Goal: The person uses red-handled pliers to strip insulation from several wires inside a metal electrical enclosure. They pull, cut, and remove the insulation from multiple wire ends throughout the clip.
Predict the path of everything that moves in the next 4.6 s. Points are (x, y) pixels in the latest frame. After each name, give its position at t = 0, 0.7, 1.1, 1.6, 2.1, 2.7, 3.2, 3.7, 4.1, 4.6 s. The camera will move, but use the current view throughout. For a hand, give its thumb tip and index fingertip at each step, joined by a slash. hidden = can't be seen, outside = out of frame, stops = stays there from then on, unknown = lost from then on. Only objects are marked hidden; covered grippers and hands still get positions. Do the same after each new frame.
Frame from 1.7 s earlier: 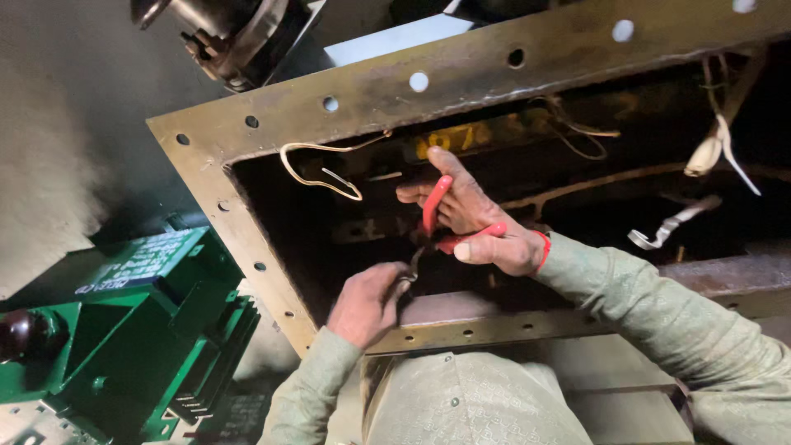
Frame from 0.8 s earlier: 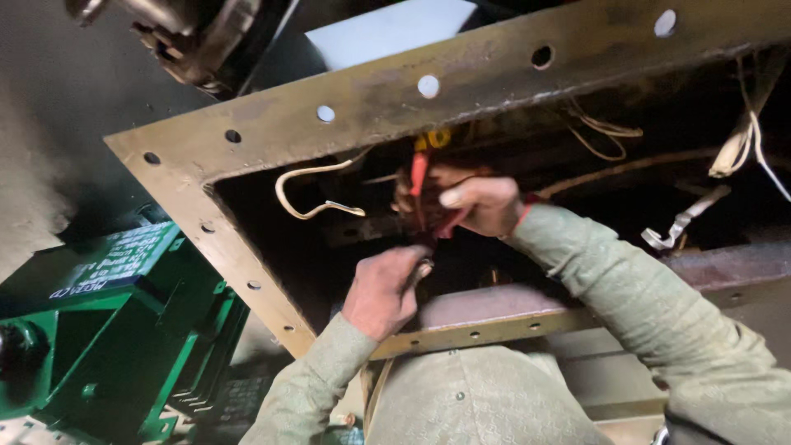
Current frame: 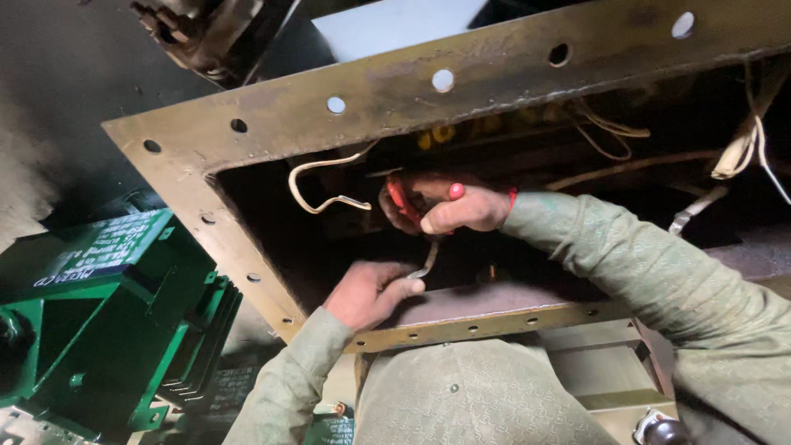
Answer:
red-handled pliers: (414, 208) (386, 261) (409, 321) (426, 315) (480, 286) outside (783, 428) outside (701, 306) (615, 237)
short wire lead with hooked end: (430, 257) (436, 242) (439, 235) (443, 228) (446, 269) (456, 242) hidden hidden hidden hidden
short wire lead with hooked end: hidden (563, 221) (563, 221) (563, 221) (563, 221) (563, 221) (585, 226) (540, 220) (516, 216) (549, 252)
left hand: (416, 288)/(416, 276) (405, 273)/(404, 259) (404, 280)/(403, 271) (405, 279)/(398, 274) (401, 274)/(396, 266) (444, 267)/(440, 239) (632, 264)/(604, 241) (556, 248)/(530, 234) (508, 243)/(497, 241) (544, 283)/(538, 249)
right hand: (434, 231)/(396, 217) (402, 286)/(369, 264) (436, 337)/(392, 322) (450, 331)/(405, 313) (512, 328)/(472, 199) outside outside outside (731, 316)/(680, 252) (661, 278)/(598, 167)

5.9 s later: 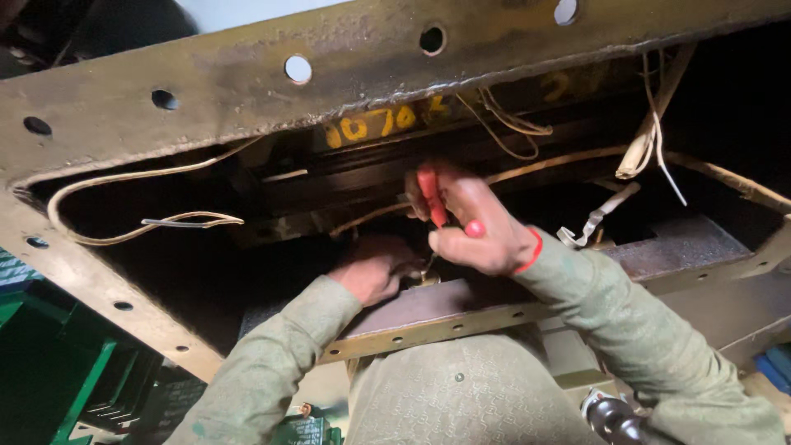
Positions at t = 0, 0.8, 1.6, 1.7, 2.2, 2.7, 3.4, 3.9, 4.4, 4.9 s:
red-handled pliers: (442, 213) (335, 248) (489, 334) (579, 350) outside outside outside (751, 264) (751, 187) outside
short wire lead with hooked end: (431, 257) hidden (444, 229) (441, 218) (440, 215) (456, 211) (484, 203) stops
short wire lead with hooked end: (599, 215) (599, 215) (599, 215) (599, 215) (599, 215) (626, 221) (555, 215) (573, 229) (583, 213) (556, 218)
left hand: (407, 271)/(418, 266) (415, 265)/(417, 254) (412, 253)/(428, 241) (411, 250)/(427, 237) (411, 263)/(429, 252) (628, 272)/(620, 252) (538, 270)/(520, 249) (521, 255)/(518, 245) (527, 244)/(530, 241) (522, 249)/(531, 223)
right hand: (441, 245)/(432, 208) (350, 282)/(323, 227) (532, 379)/(524, 240) (637, 444)/(729, 268) outside outside outside (756, 310)/outside (749, 208)/(745, 134) outside

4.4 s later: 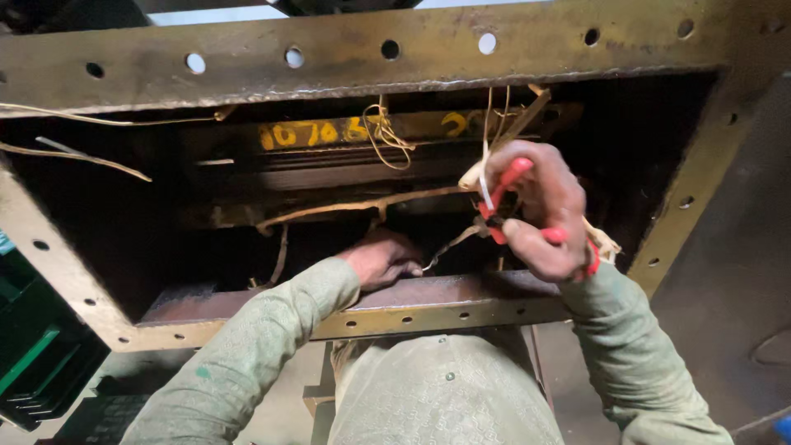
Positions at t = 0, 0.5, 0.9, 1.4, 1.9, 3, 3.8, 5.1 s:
red-handled pliers: (509, 213) (514, 179) (473, 249) (423, 342) (346, 374) (448, 268) (430, 211) outside
short wire lead with hooked end: (452, 244) (450, 252) (466, 236) (465, 236) (460, 236) (468, 242) hidden (508, 193)
long paper-wrapped wire: (447, 190) (447, 190) (447, 190) (447, 190) (447, 190) (447, 190) (447, 190) (667, 285)
left hand: (414, 270)/(421, 269) (407, 273)/(420, 250) (413, 272)/(425, 257) (411, 275)/(420, 260) (410, 271)/(420, 260) (408, 273)/(408, 269) (412, 282)/(413, 273) (733, 273)/(763, 195)
right hand: (511, 231)/(500, 168) (538, 284)/(586, 153) (516, 359)/(581, 251) (443, 384)/(487, 381) (403, 360)/(412, 321) (498, 330)/(461, 236) (477, 283)/(479, 236) outside

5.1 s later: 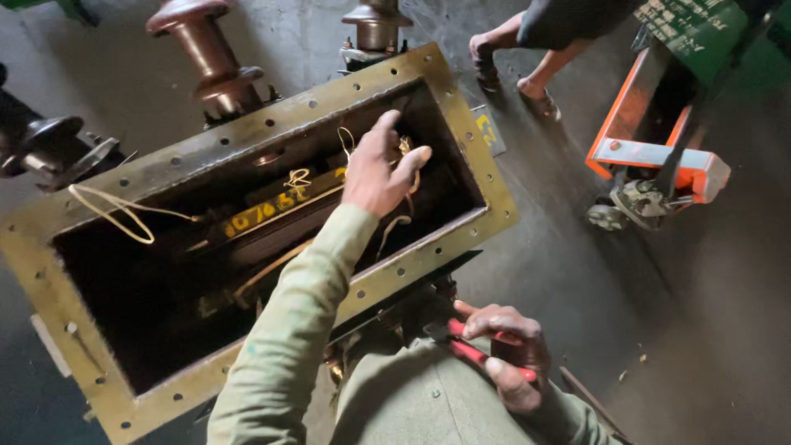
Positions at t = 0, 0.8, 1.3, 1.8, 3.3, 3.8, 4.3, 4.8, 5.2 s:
red-handled pliers: (476, 344) (578, 303) (548, 290) (545, 193) (432, 56) stops
long paper-wrapped wire: (410, 179) (417, 225) (405, 221) (394, 207) (392, 186) (392, 178) (390, 181) (392, 185) (380, 192)
left hand: (426, 157)/(401, 127) (386, 256)/(381, 251) (379, 241)/(387, 248) (365, 235)/(359, 239) (374, 219)/(360, 200) (361, 189)/(359, 187) (358, 192)/(365, 196) (383, 214)/(363, 203) (351, 210)/(358, 207)
right hand: (491, 364)/(495, 323) (570, 309)/(558, 280) (567, 301)/(570, 269) (527, 185)/(529, 164) (462, 147)/(480, 123) (459, 166)/(477, 139) (457, 166)/(473, 141) (456, 168)/(468, 146) (379, 215)/(389, 175)

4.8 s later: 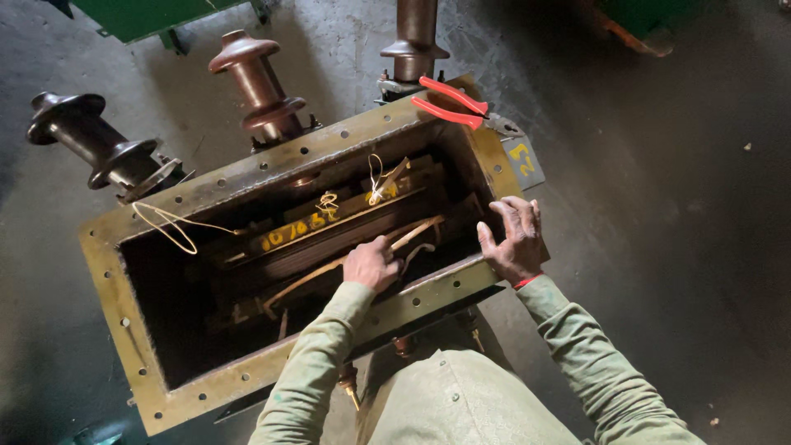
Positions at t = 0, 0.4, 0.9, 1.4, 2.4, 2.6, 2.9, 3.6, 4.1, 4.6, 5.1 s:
long paper-wrapped wire: (418, 230) (404, 237) (392, 241) (404, 235) (414, 233) (415, 232) (415, 235) (417, 236) (412, 240) (398, 233) (398, 233)
left hand: (405, 263)/(386, 250) (374, 255)/(382, 251) (368, 255)/(371, 247) (361, 265)/(367, 263) (377, 262)/(365, 246) (381, 261)/(375, 246) (386, 268)/(384, 251) (390, 266)/(390, 257) (406, 286)/(401, 283) (352, 411)/(345, 389) (334, 300)/(324, 294)
right hand: (481, 224)/(494, 203) (399, 267)/(412, 225) (387, 250)/(385, 221) (513, 317)/(489, 282) (483, 245)/(485, 241) (481, 246)/(483, 241) (482, 246)/(484, 242) (483, 245)/(486, 240) (480, 248)/(482, 243) (490, 164)/(502, 139) (479, 137)/(477, 129)

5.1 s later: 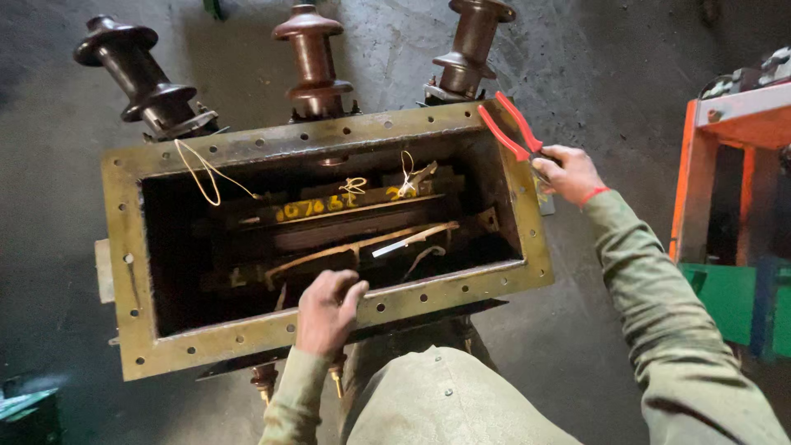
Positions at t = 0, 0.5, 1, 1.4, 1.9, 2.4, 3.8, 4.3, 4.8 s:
red-handled pliers: (519, 136) (611, 326) (526, 333) (523, 407) (595, 317) (609, 217) (461, 152) (444, 179) (476, 172)
long paper-wrapped wire: (429, 231) (435, 241) (437, 247) (443, 260) (467, 262) (467, 262) (446, 267) (444, 263) (458, 271)
left hand: (363, 285)/(354, 276) (385, 261)/(383, 262) (395, 264)/(392, 267) (422, 247)/(414, 246) (466, 254)/(464, 247) (546, 284)/(543, 257) (471, 265)/(460, 262) stops
right hand: (535, 160)/(533, 151) (668, 315)/(674, 295) (519, 319)/(502, 274) (507, 400)/(477, 367) (617, 375)/(579, 307) (646, 246)/(558, 249) (483, 193)/(453, 174) (455, 220)/(426, 203) (483, 213)/(465, 206)

